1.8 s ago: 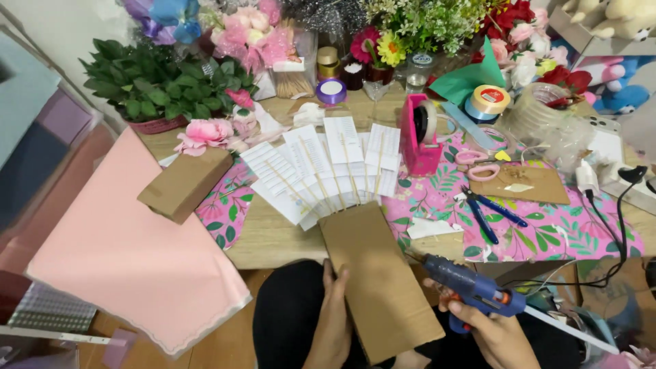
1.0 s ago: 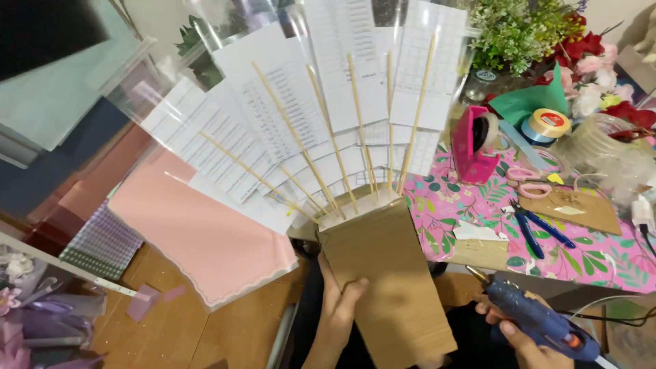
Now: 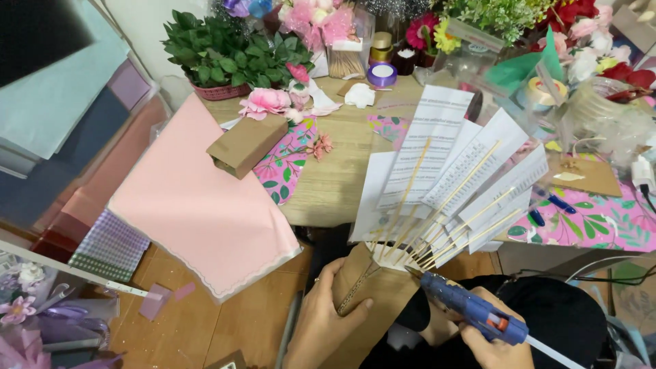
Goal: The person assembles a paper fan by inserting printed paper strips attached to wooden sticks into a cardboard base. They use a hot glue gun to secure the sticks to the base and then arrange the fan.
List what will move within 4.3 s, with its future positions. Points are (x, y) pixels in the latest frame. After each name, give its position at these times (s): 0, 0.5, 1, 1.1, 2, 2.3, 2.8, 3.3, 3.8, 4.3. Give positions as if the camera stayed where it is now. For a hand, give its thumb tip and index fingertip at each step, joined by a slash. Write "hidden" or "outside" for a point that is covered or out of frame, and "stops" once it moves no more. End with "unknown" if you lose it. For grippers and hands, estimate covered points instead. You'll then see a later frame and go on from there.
right hand: (462, 318)/(452, 319) (458, 321)/(452, 313) (461, 319)/(452, 317) (460, 318)/(451, 322) (448, 321)/(453, 323) (457, 321)/(453, 325) (455, 321)/(455, 329) (456, 326)/(451, 321) (447, 324)/(450, 326) (450, 324)/(447, 329)

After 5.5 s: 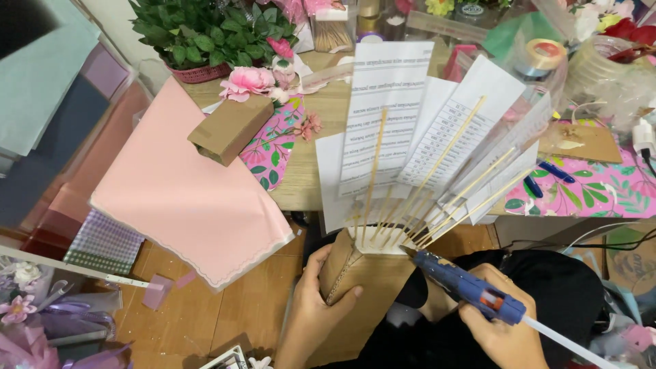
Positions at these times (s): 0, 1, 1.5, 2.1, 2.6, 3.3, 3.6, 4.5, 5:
blue hot glue gun: (469, 288) (480, 281) (484, 289) (495, 290) (502, 289) (508, 292) (511, 292) (513, 300) (522, 302)
right hand: (463, 303)/(464, 300) (475, 303)/(467, 300) (473, 306)/(468, 297) (484, 308)/(486, 304) (494, 308)/(489, 298) (498, 312)/(495, 298) (501, 314)/(494, 303) (497, 320)/(493, 282) (504, 321)/(500, 281)

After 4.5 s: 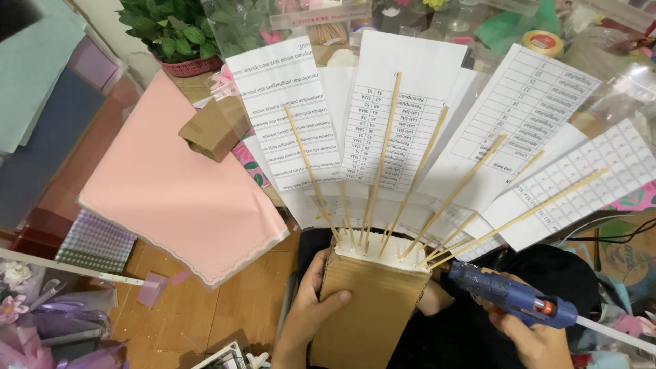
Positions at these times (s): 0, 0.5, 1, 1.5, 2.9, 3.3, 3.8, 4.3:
cardboard base with fan of paper strips on sticks: (377, 271) (379, 271) (385, 277) (378, 270) (388, 278) (397, 280) (404, 285) (404, 284)
blue hot glue gun: (510, 295) (520, 297) (519, 300) (519, 310) (504, 306) (501, 317) stops
left hand: (348, 292)/(342, 249) (350, 292)/(342, 248) (355, 297)/(344, 251) (353, 289)/(339, 246) (364, 300)/(343, 253) (382, 303)/(356, 254) (396, 309)/(370, 257) (396, 308)/(369, 258)
right hand: (495, 315)/(491, 278) (502, 317)/(498, 277) (501, 321)/(490, 281) (498, 320)/(490, 306) (493, 310)/(498, 329) (488, 320)/(487, 326) (493, 320)/(493, 332) (494, 324)/(494, 340)

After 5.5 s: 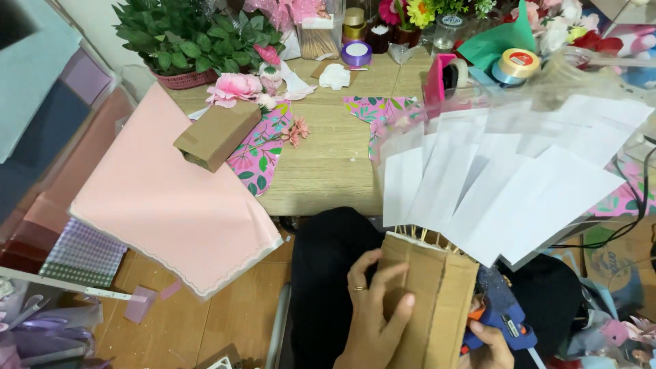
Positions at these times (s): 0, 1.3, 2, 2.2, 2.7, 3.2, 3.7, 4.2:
cardboard base with fan of paper strips on sticks: (433, 263) (404, 284) stops
blue hot glue gun: (498, 306) (518, 331) (523, 338) (518, 331) (510, 335) (501, 325) (497, 334) (501, 332)
left hand: (409, 298)/(406, 269) (394, 328)/(354, 266) (392, 322)/(350, 261) (393, 323)/(352, 262) (394, 319)/(353, 260) (398, 322)/(360, 264) stops
right hand: (476, 322)/(474, 300) (510, 334)/(507, 350) (517, 330)/(513, 368) (510, 335)/(512, 359) (504, 342)/(510, 367) (509, 337)/(511, 356) (491, 332)/(497, 363) (494, 335)/(507, 365)

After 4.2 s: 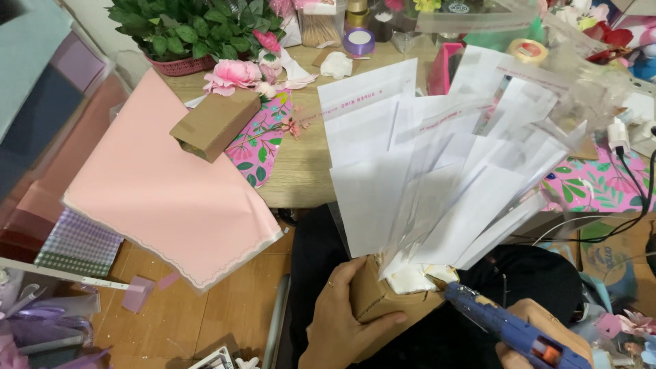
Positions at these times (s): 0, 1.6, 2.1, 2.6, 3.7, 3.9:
cardboard base with fan of paper strips on sticks: (410, 277) (421, 279) (420, 280) (420, 279) (367, 253) (372, 254)
blue hot glue gun: (507, 328) (508, 331) (506, 325) (505, 331) (606, 285) outside
left hand: (403, 316)/(365, 257) (408, 314)/(381, 265) (408, 316)/(381, 265) (404, 314)/(376, 259) (353, 285)/(319, 245) (358, 284)/(322, 249)
right hand: (500, 332)/(512, 362) (556, 319)/(559, 332) (558, 347)/(539, 332) (495, 328)/(501, 348) (573, 278)/(571, 270) (622, 267)/(621, 265)

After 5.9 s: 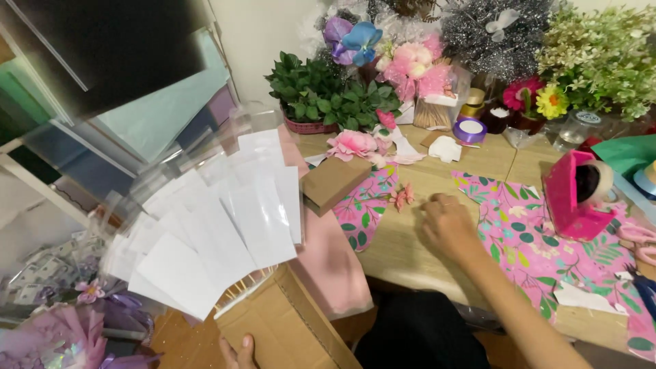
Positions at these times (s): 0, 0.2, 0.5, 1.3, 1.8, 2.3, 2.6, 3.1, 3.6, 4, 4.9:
cardboard base with fan of paper strips on sticks: (258, 307) (265, 286) (276, 254) (303, 172) (316, 173) (313, 182) (314, 180) (318, 174) (322, 172) (320, 170) (319, 166)
small salmon-pink flower sprig: (404, 195) (395, 187) (414, 186) (473, 184) stops
pale pink rose with green sepals: (382, 139) (382, 139) (382, 139) (382, 139) (382, 139) (382, 139) (385, 140) (443, 175) (441, 184) (469, 195) (460, 210)
right hand: (426, 217)/(424, 207) (390, 212)/(388, 202) (430, 205)/(436, 207) (380, 179)/(372, 178) (427, 169)/(416, 168) (429, 142)/(426, 142) (400, 144)/(389, 135) (459, 164)/(441, 165) (457, 185)/(445, 177) (478, 187)/(472, 188) (480, 211)/(477, 206)

